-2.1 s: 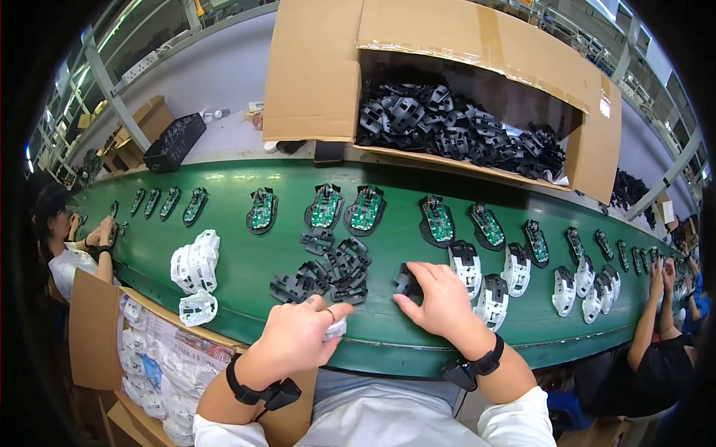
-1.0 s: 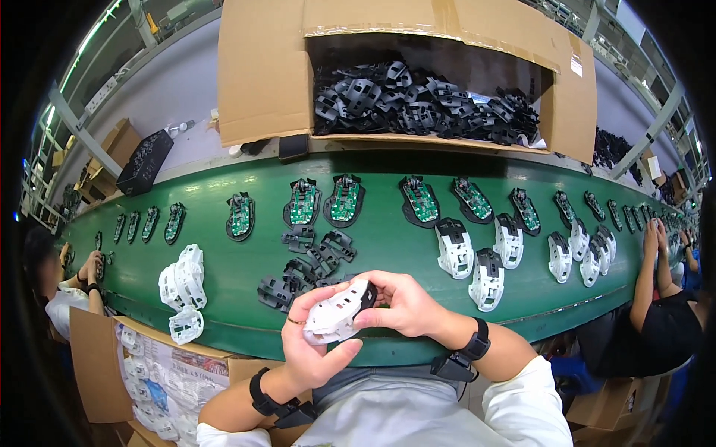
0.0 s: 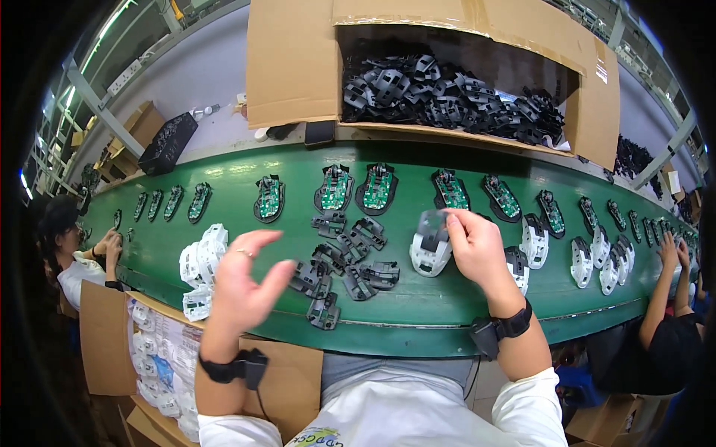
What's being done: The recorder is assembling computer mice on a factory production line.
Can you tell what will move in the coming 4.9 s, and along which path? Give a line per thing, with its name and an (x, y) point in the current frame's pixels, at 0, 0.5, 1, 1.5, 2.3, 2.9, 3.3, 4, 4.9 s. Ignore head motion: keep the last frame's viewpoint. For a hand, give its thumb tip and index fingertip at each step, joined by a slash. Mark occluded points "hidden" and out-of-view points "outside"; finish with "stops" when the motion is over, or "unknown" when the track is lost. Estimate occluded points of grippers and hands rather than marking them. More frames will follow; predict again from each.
white mouse shell: (430, 253) (473, 254) stops
black plastic button piece: (432, 226) (482, 237) stops
white mouse shell: (198, 304) (206, 304) (271, 262) (335, 284) (338, 304) (417, 266) (425, 269) (441, 275) (441, 275)
black plastic button piece: (383, 275) (397, 277) (412, 279) (371, 278) (361, 302) (410, 239) (434, 251) stops
white mouse shell: (213, 250) (213, 250) (213, 250) (213, 250) (213, 250) (213, 250) (213, 250) (200, 239) (263, 244)
black plastic button piece: hidden hidden hidden hidden hidden (388, 228) (383, 223) (367, 269) (361, 259)
pile of black plastic pieces: (339, 268) (339, 268) (339, 268) (339, 268) (339, 268) (341, 266) (302, 266) (216, 246) (216, 246)
left hand: (290, 269)/(274, 233) (216, 316)/(202, 293) (284, 277)/(275, 243) (340, 305)/(343, 261) (356, 312)/(352, 295) (385, 321)/(387, 267) (334, 295)/(343, 258) (208, 239)/(188, 228) (294, 257)/(256, 202)
right hand: (449, 223)/(446, 211) (422, 291)/(413, 284) (415, 291)/(411, 256) (378, 298)/(376, 252) (362, 319)/(361, 280) (436, 229)/(430, 219) (391, 254)/(378, 225) (380, 272)/(383, 262) (356, 284)/(364, 242)

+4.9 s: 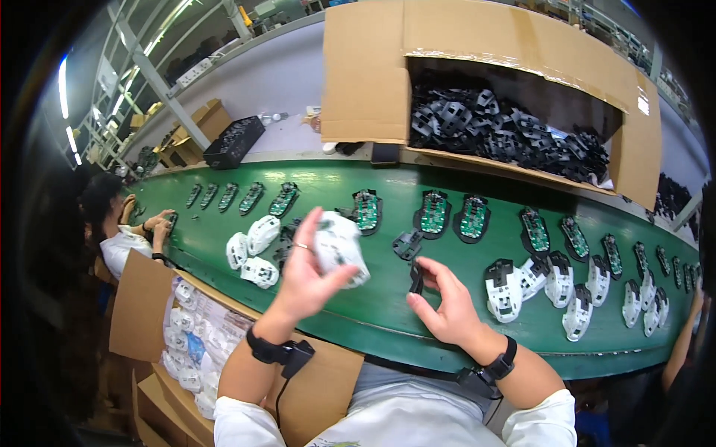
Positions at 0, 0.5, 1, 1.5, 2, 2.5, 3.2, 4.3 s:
white mouse shell: (339, 248) (368, 271) (372, 279) (368, 298) (363, 302) (434, 302) (488, 293) (488, 293)
black plastic button piece: (416, 278) (420, 275) (402, 283) (400, 298) (381, 306) (438, 280) (500, 272) (500, 272)
white mouse shell: (260, 272) (260, 272) (260, 272) (260, 272) (260, 272) (260, 272) (291, 277) (335, 268)
black plastic button piece: (407, 244) (407, 244) (407, 244) (407, 244) (407, 244) (407, 244) (409, 296) (380, 274)
left hand: (352, 267)/(319, 209) (381, 287)/(368, 260) (389, 301)/(368, 260) (358, 307)/(369, 274) (370, 312)/(366, 306) (357, 276)/(343, 246) (308, 299)/(287, 259) (322, 291)/(318, 256)
right hand: (408, 301)/(420, 262) (422, 297)/(425, 266) (401, 309)/(409, 270) (383, 320)/(380, 293) (392, 325)/(397, 286) (459, 277)/(466, 264) (421, 290)/(422, 280) (370, 296)/(380, 262)

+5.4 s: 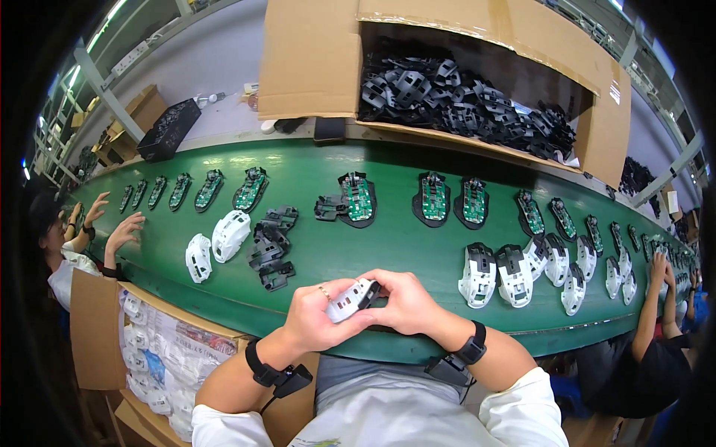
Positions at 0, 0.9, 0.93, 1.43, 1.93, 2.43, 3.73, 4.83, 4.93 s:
white mouse shell: (350, 301) (435, 260) stops
black plastic button piece: (371, 295) (435, 240) stops
white mouse shell: (230, 235) (245, 228) (246, 228) (271, 229) (318, 257) (327, 278) (442, 270) stops
black plastic button piece: (329, 208) (329, 208) (329, 208) (342, 242) (371, 254) (351, 270) (446, 247) stops
white mouse shell: (199, 257) (199, 257) (199, 257) (199, 257) (199, 257) (199, 257) (229, 251) (322, 269) (318, 272)
black plastic button piece: (276, 274) (276, 274) (276, 274) (276, 274) hidden hidden (301, 269) (326, 272) (321, 269)
left hand: (370, 316)/(360, 283) (245, 215)/(219, 202) (248, 220)/(224, 208) (292, 223)/(263, 213) (337, 261)/(325, 231) (350, 283)/(338, 254) (244, 251)/(219, 223) (340, 274)/(329, 251) (341, 278)/(329, 256)
right hand: (354, 316)/(354, 279) (425, 237)/(429, 212) (407, 238)/(408, 212) (358, 233)/(351, 213) (368, 275)/(367, 240) (347, 290)/(353, 249) (312, 285)/(301, 267) (344, 289)/(345, 244) (340, 295)/(342, 247)

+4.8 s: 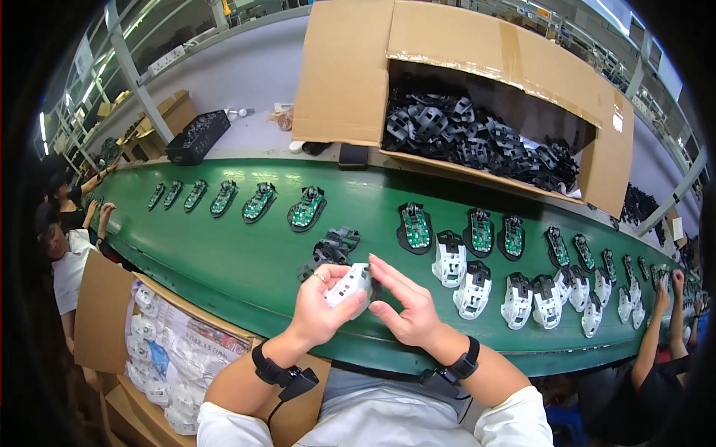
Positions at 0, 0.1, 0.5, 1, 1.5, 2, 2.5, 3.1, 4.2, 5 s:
white mouse shell: (349, 288) (345, 291) (354, 310) (345, 314) (453, 300) stops
black plastic button piece: (373, 286) (366, 284) (375, 304) (357, 304) (427, 271) stops
pile of black plastic pieces: (331, 250) (331, 250) (331, 250) (331, 250) (350, 254) (364, 282) stops
bunch of white mouse shells: hidden hidden hidden hidden hidden outside (173, 416) (243, 270) (165, 262) (165, 262)
bunch of white mouse shells: hidden hidden hidden hidden hidden (173, 432) hidden hidden (153, 372) (156, 243)
left hand: (364, 295)/(354, 272) (364, 299)/(354, 277) (376, 323)/(359, 301) (351, 290)/(345, 298) (349, 291)/(342, 254) (286, 352)/(268, 306) (210, 401)/(179, 393) (242, 289)/(247, 252) (168, 376)/(140, 358) (157, 350)/(142, 362)
right hand: (366, 311)/(372, 266) (362, 317)/(368, 270) (360, 326)/(364, 300) (366, 310)/(365, 307) (359, 282)/(346, 255) (404, 308)/(388, 275) (387, 351)/(374, 349) (383, 349)/(372, 349) (383, 362)/(373, 361) (384, 364)/(376, 361)

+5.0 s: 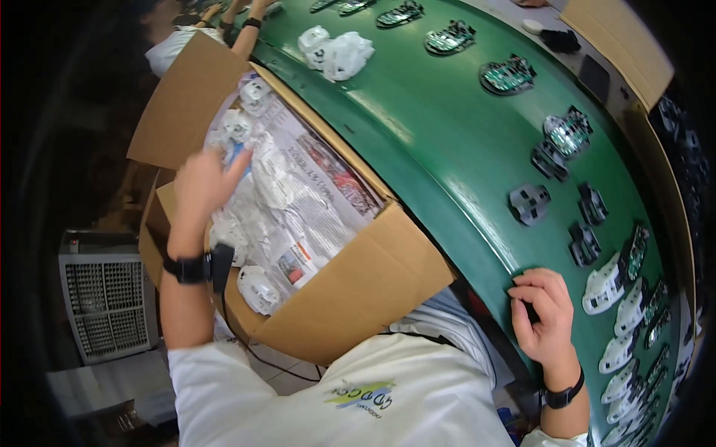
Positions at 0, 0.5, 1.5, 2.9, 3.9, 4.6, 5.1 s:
bunch of white mouse shells: (228, 238) (219, 200) (284, 59) stops
bunch of white mouse shells: (255, 95) (255, 95) (255, 95) hidden (340, 69) (328, 51) (328, 51)
bunch of white mouse shells: (235, 126) (235, 126) (235, 126) (235, 126) (235, 126) (225, 112) (232, 101)
left hand: (249, 152)/(222, 162) (227, 209)/(213, 177) (250, 250)/(220, 253) (276, 32)/(257, 46) (320, 83)/(352, 59) (247, 114)/(218, 102) (240, 117)/(217, 92)
right hand: (519, 302)/(518, 294) (517, 300)/(517, 294) (520, 301)/(518, 295) (523, 283)/(524, 278) (520, 270)/(520, 267) (531, 268)/(531, 268) (536, 258)/(536, 256)

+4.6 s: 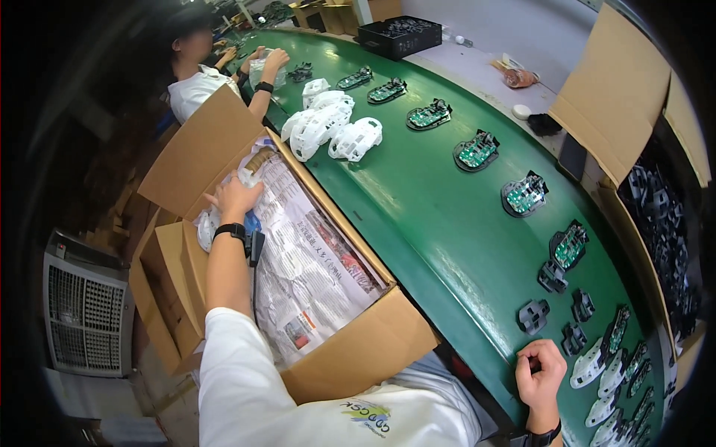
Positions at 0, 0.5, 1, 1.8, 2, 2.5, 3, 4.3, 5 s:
pile of black plastic pieces: (560, 308) (560, 308) (560, 308) (560, 308) (560, 308) (560, 308) (560, 308) (560, 308) (571, 348)
bunch of white mouse shells: (241, 182) (252, 177) (365, 177) (345, 167) (345, 167) (345, 167) (345, 167) hidden hidden
bunch of white mouse shells: (220, 217) (220, 217) (220, 217) (232, 205) (221, 202) (382, 164) (371, 165) hidden hidden
bunch of white mouse shells: (207, 229) (207, 229) (207, 229) (207, 229) (207, 229) (207, 229) (219, 212) hidden hidden
left hand: (260, 187)/(232, 167) (256, 192)/(235, 161) (371, 190)/(394, 159) (241, 208)/(217, 199) (231, 206)/(210, 199) (361, 197)/(365, 158) (237, 215)/(207, 211) outside/(639, 426) (563, 384)/(600, 362)
right hand: (525, 357)/(525, 357) (531, 348)/(531, 346) (523, 354)/(523, 356) (533, 355)/(532, 356) (532, 344)/(532, 346) (537, 352)/(535, 355) (545, 347)/(544, 348) unknown

